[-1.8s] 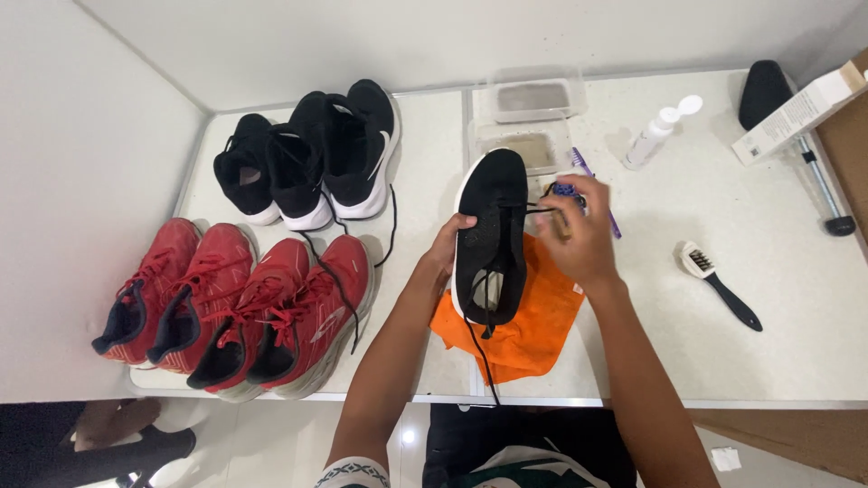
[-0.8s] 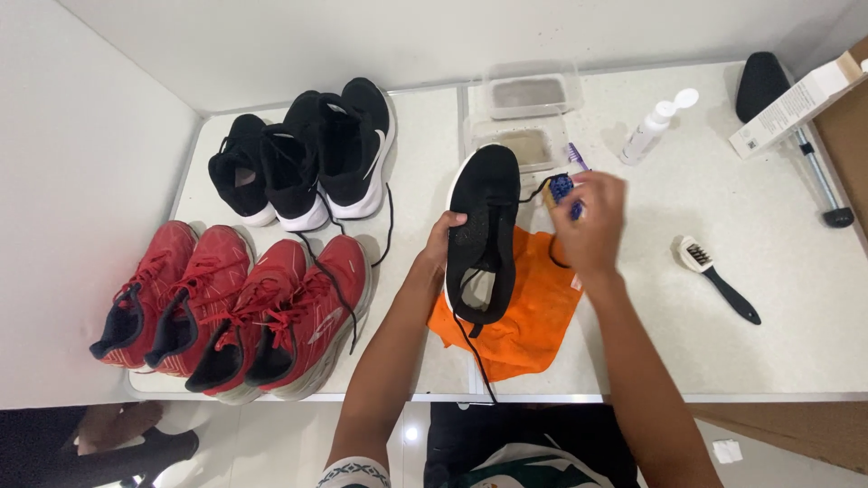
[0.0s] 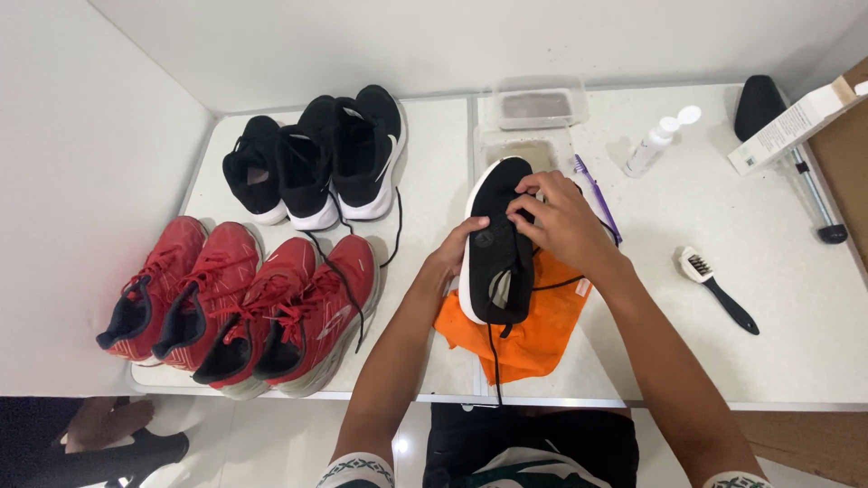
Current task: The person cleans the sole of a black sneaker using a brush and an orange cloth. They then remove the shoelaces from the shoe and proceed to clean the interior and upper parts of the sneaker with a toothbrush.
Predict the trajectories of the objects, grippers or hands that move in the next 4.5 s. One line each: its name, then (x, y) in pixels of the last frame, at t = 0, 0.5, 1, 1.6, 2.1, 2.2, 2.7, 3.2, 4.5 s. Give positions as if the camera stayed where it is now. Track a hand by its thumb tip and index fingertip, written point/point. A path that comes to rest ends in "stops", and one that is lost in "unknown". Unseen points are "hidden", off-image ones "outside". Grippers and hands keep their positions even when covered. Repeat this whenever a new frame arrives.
black shoelace: (532, 217) (539, 206) (548, 190) (534, 209) (560, 183) (561, 185) (565, 192) (545, 191) (549, 175)
left hand: (488, 220)/(502, 220) (495, 224)/(499, 217) (497, 222)/(504, 222) (497, 223)/(502, 216) (499, 219)/(508, 216) (501, 221)/(509, 221) (496, 227)/(508, 225) (504, 225)/(510, 224) (505, 225)/(509, 223)
right hand: (514, 214)/(517, 212) (520, 207)/(513, 192) (560, 183)/(556, 180) (526, 197)/(530, 199) (519, 209)/(515, 197) (523, 209)/(518, 199) (598, 182)/(595, 180) (528, 204)/(525, 203) (544, 198)/(538, 185)

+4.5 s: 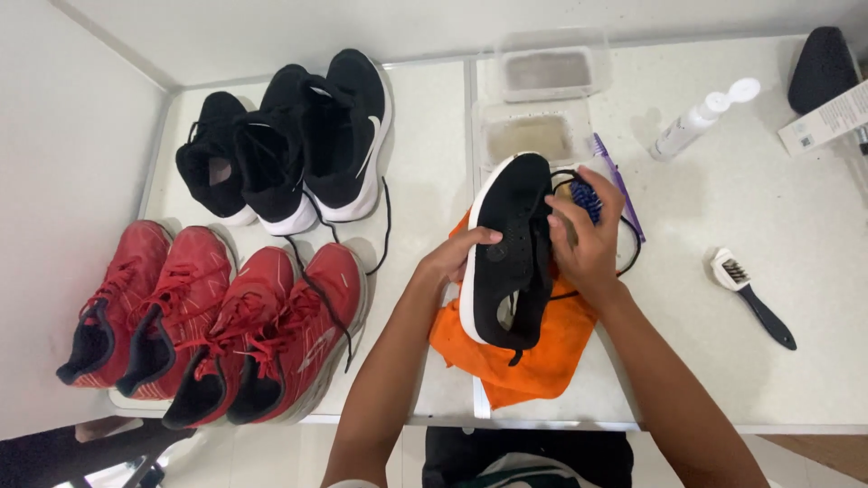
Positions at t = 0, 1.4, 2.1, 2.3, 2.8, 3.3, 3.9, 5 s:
black sneaker with white sole: (509, 251) (508, 251) (507, 250) (507, 249) (506, 246) (507, 242) (505, 238) (488, 230)
black shoelace: (562, 184) (622, 192) (557, 239) (558, 273) (441, 339) (445, 337) (406, 292) (586, 250)
left hand: (507, 236)/(512, 227) (498, 240)/(513, 232) (501, 239)/(510, 223) (501, 240)/(510, 223) (498, 234)/(515, 226) (498, 231)/(515, 231) (500, 228)/(513, 215) (465, 210)/(470, 241)
right hand: (555, 214)/(548, 196) (791, 209)/(785, 216) (543, 247)/(557, 256) (535, 288)/(545, 291) outside outside (469, 284)/(468, 269) (827, 403)/(802, 414)

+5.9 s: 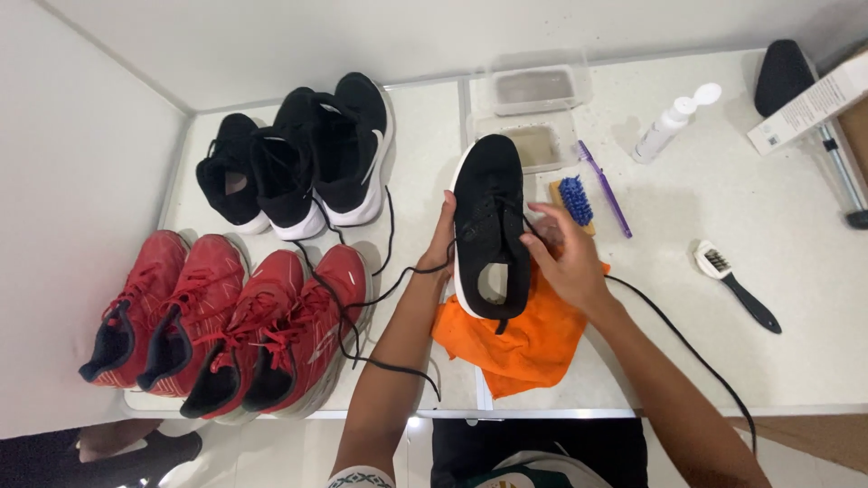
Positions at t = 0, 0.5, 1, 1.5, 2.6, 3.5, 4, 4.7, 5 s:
black sneaker with white sole: (490, 226) (492, 233) (491, 237) (493, 242) (486, 230) (468, 217) (468, 213) (474, 216) (475, 217)
black shoelace: (532, 228) (550, 211) (551, 211) (504, 213) (543, 208) (524, 219) stops
purple toothbrush: (605, 188) (605, 188) (605, 188) (605, 188) (592, 163) (593, 129) (555, 137) (547, 142) (549, 143)
left hand: (446, 188)/(495, 190) (453, 190)/(497, 190) (467, 193)/(508, 192) (494, 228)/(499, 197) (470, 206)/(499, 207) (407, 231)/(440, 228) (398, 235)/(431, 231) (437, 190)/(472, 186) (439, 183)/(474, 179)
right hand: (523, 236)/(531, 205) (582, 216)/(582, 217) (569, 213)/(570, 201) (500, 211)/(502, 207) (602, 168)/(597, 162) (606, 150)/(608, 126) (579, 151)/(562, 135) (576, 147)/(557, 147) (575, 148)/(557, 147)

